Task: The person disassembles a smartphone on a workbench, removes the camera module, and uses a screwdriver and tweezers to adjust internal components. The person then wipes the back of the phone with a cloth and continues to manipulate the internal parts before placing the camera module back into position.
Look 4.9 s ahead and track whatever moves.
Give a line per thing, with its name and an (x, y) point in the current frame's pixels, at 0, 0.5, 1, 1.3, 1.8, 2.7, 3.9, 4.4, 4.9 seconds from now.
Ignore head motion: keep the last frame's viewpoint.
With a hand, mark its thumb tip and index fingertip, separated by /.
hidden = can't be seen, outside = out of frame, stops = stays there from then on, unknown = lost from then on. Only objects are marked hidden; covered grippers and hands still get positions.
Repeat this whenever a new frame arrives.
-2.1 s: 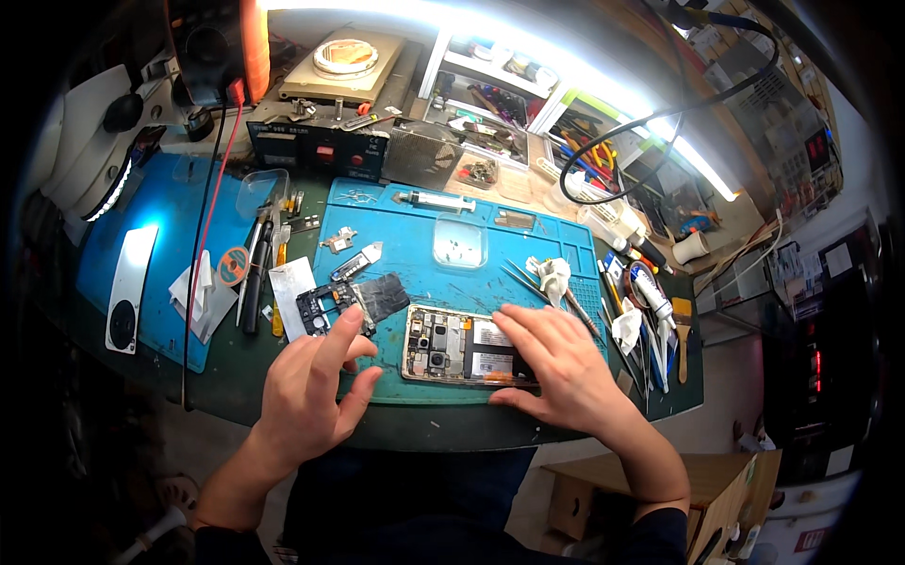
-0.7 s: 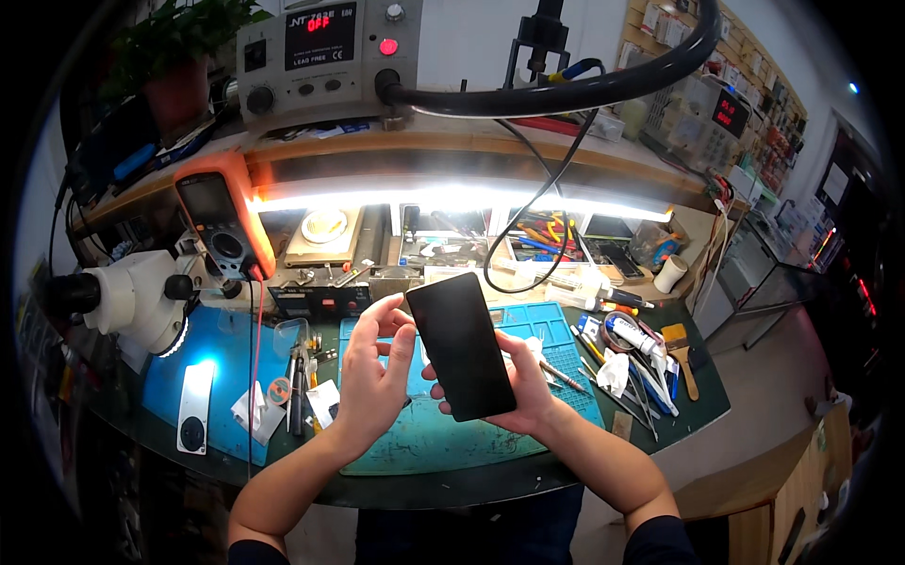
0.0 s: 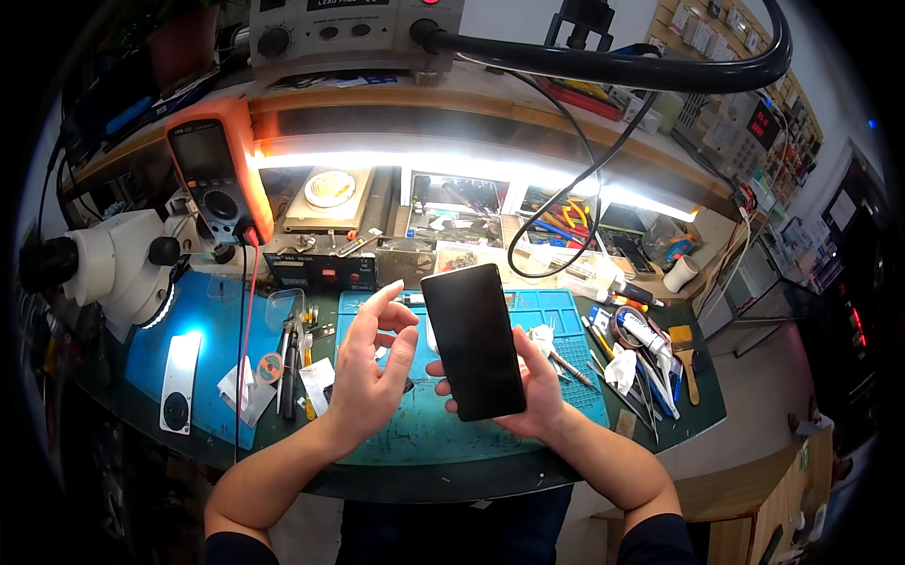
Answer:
smartphone with back cover removed: (474, 342) (463, 328) (449, 338) (450, 339) (486, 331) (454, 343) (503, 381) (492, 374) (490, 372)
left hand: (407, 335)/(398, 285) (437, 361)/(443, 343) (432, 358)/(432, 351) (433, 362)/(437, 348) (420, 341)/(438, 340) (425, 375)/(443, 363) (456, 339)/(527, 280) (460, 328)/(521, 265) (457, 325)/(522, 268)
right hand: (517, 325)/(442, 338) (459, 371)/(507, 307) (450, 379)/(491, 316) (449, 379)/(493, 311) (506, 332)/(478, 315) (452, 388)/(488, 321) (482, 358)/(468, 332) (493, 346)/(457, 343) (483, 357)/(459, 342)

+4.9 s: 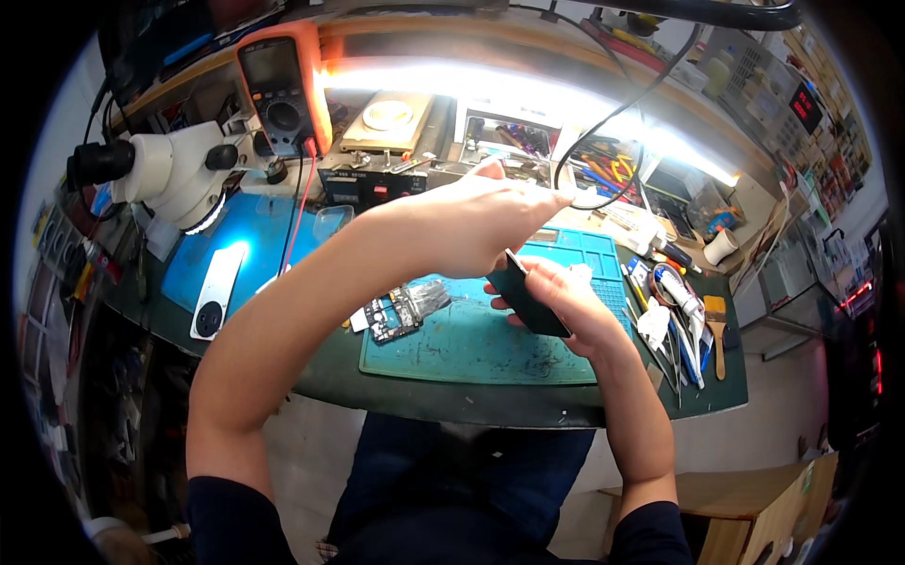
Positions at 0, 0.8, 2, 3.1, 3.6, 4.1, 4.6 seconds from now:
smartphone with back cover removed: (529, 297) (499, 256) (482, 264) (476, 263) stops
left hand: (502, 243)/(569, 195) (435, 244)/(442, 219) (449, 276)/(457, 270) (455, 284)/(456, 269) (459, 283)/(458, 268) (457, 283)/(454, 265) (454, 284)/(452, 264)
right hand: (523, 277)/(502, 266) (493, 306)/(532, 253) (487, 311)/(516, 256) (481, 309)/(514, 255) (478, 308)/(509, 258) (478, 313)/(511, 253) (478, 308)/(511, 243)

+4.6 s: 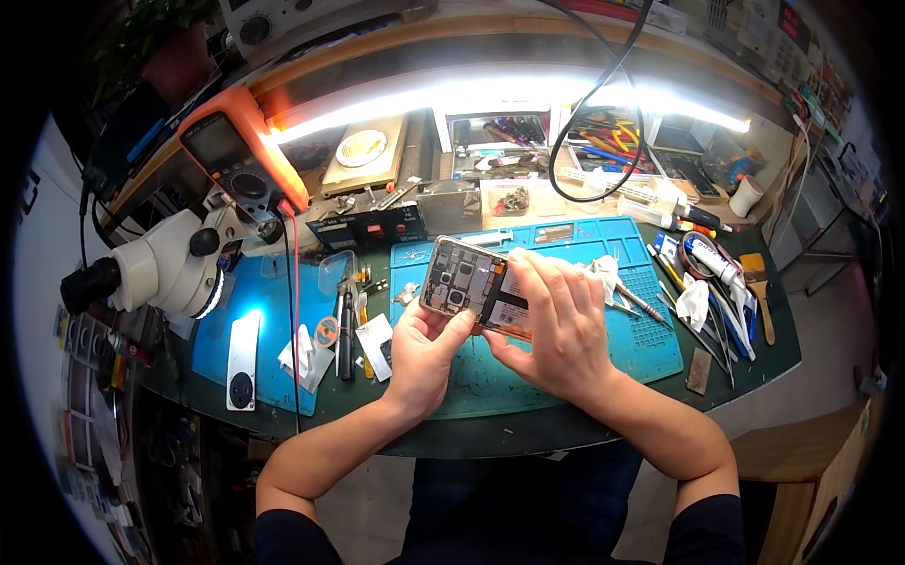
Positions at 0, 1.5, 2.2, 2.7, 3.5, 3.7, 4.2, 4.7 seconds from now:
smartphone with back cover removed: (484, 290) (527, 280) (532, 285) (567, 305) (534, 303) (565, 302) (547, 291) (527, 287)
white charging cable: (795, 199) (795, 199) (795, 199) (795, 199) (782, 300) (765, 340) (765, 360) (794, 405)
left hand: (468, 314)/(463, 291) (455, 265)/(454, 243) (539, 337)/(528, 282) (573, 362)/(587, 335) (549, 357)/(560, 313) (569, 343)/(595, 316) (511, 289)/(589, 312) (483, 292)/(569, 293)
right hand: (499, 333)/(517, 260) (564, 256)/(513, 266) (582, 280)/(528, 294) (714, 278)/(698, 264) (788, 417)/(784, 402) (735, 493)/(738, 483) outside (654, 434)/(646, 419)

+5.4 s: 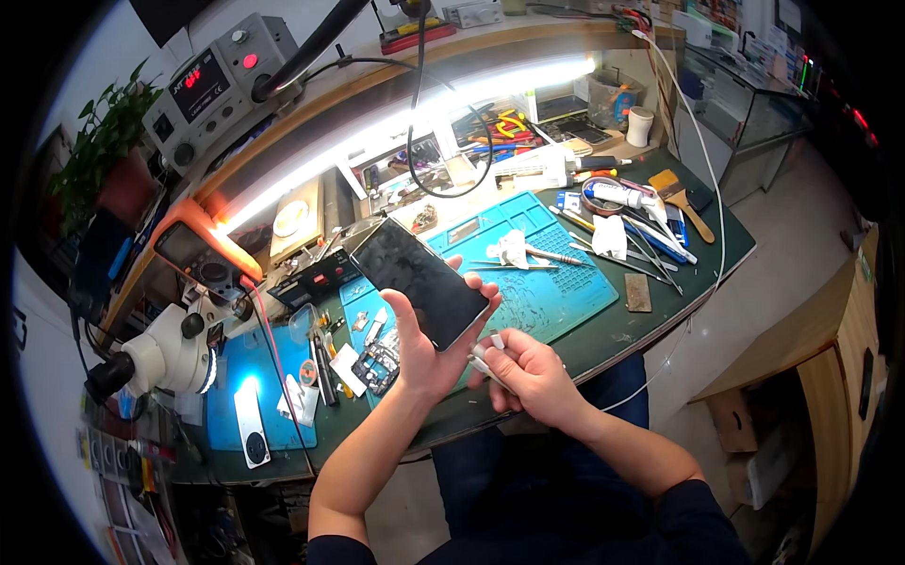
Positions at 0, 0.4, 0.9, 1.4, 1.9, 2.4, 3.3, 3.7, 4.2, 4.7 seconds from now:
smartphone with back cover removed: (420, 282) (421, 283) (424, 284) (435, 284) (443, 287) (439, 287) (436, 294) (415, 277) (494, 268) (502, 290)
white charging cable: (721, 268) (722, 271) (725, 263) (727, 266) (730, 267) (728, 256) (725, 253) (704, 224) (710, 218) (710, 218)
left hand: (374, 290)/(455, 262) (376, 297)/(460, 263) (393, 303)/(465, 266) (414, 311)/(481, 280) (415, 310)/(484, 282) (409, 314)/(486, 277) (402, 323)/(491, 283) (458, 312)/(445, 265) (498, 322)/(444, 278) (497, 311)/(499, 286)
right hand: (490, 349)/(471, 357) (485, 348)/(460, 341) (492, 347)/(469, 345) (484, 353)/(474, 370) (487, 354)/(478, 370) (487, 354)/(479, 368) (490, 365)/(478, 378) (620, 244)/(609, 225) (507, 313)/(498, 284) (531, 297)/(520, 265)

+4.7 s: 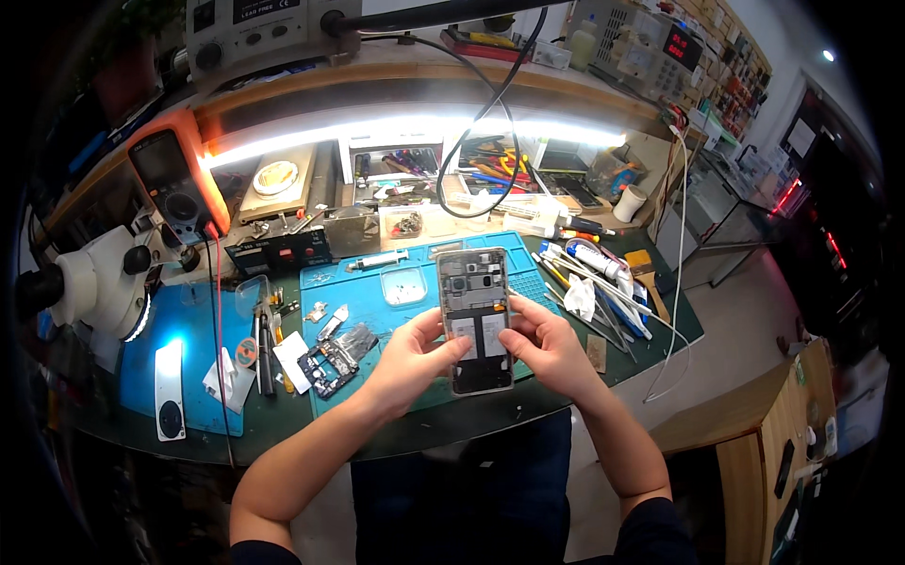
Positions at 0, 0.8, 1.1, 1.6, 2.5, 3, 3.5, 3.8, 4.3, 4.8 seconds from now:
smartphone with back cover removed: (475, 321) (462, 317) (460, 315) (466, 321) (450, 362) (433, 371) stops
metal tweezers: (509, 302) (509, 302) (509, 302) (509, 302) (509, 302) (509, 302) (495, 291) (575, 299) (515, 374) (484, 372)
left hand: (471, 340)/(472, 316) (473, 357)/(472, 325) (472, 355)/(469, 327) (476, 360)/(474, 327) (445, 354)/(453, 334) (420, 357)/(430, 328) (421, 413)/(413, 345) (420, 405)/(420, 353) (434, 417)/(447, 374) (437, 423)/(451, 378)
right hand: (502, 335)/(497, 301) (485, 309)/(489, 298) (481, 305)/(484, 299) (485, 314)/(493, 306) (597, 294)/(598, 279) (604, 302)/(604, 296) (522, 313)/(514, 301) (573, 299)/(568, 277) (520, 404)/(507, 381) (494, 406)/(482, 386)

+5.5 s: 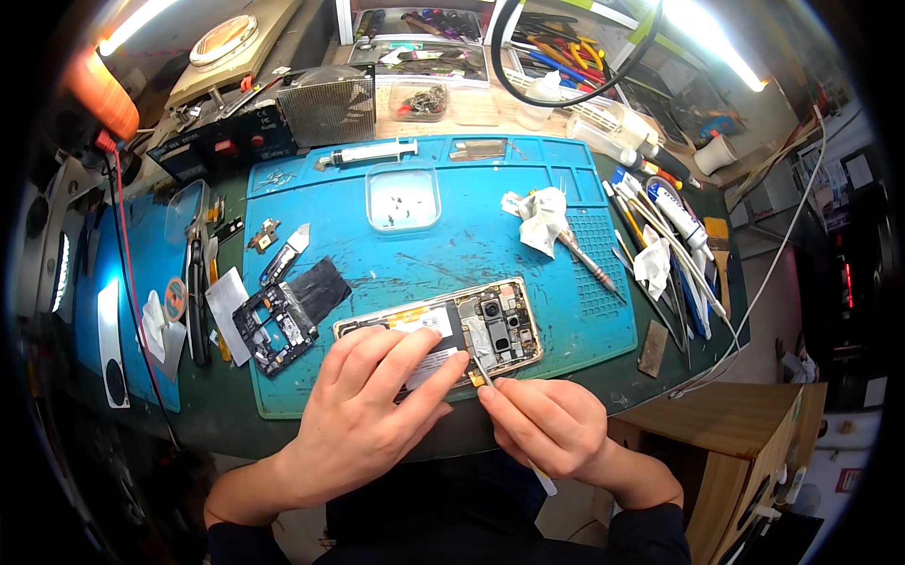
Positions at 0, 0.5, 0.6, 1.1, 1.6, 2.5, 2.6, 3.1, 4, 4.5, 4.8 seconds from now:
metal tweezers: (511, 421) (506, 419) (505, 419) (523, 428) (517, 425) (505, 421) (507, 421) (514, 423) (520, 418) (532, 421) (539, 422)
left hand: (427, 413)/(460, 362) (419, 412)/(454, 362) (418, 412)/(452, 362) (420, 395)/(459, 348) (416, 366)/(457, 346) (400, 377)/(448, 348) (400, 379)/(450, 349) (399, 384)/(449, 349) (411, 372)/(455, 341) (419, 351)/(457, 331) (414, 346)/(451, 330)
right hand: (507, 408)/(491, 391) (495, 414)/(484, 389) (491, 418)/(484, 387) (502, 419)/(498, 397) (500, 418)/(496, 398) (497, 427)/(493, 405) (497, 428)/(494, 407) (489, 432)/(497, 406) (497, 409)/(500, 387) (502, 404)/(510, 379) (506, 403)/(516, 378)

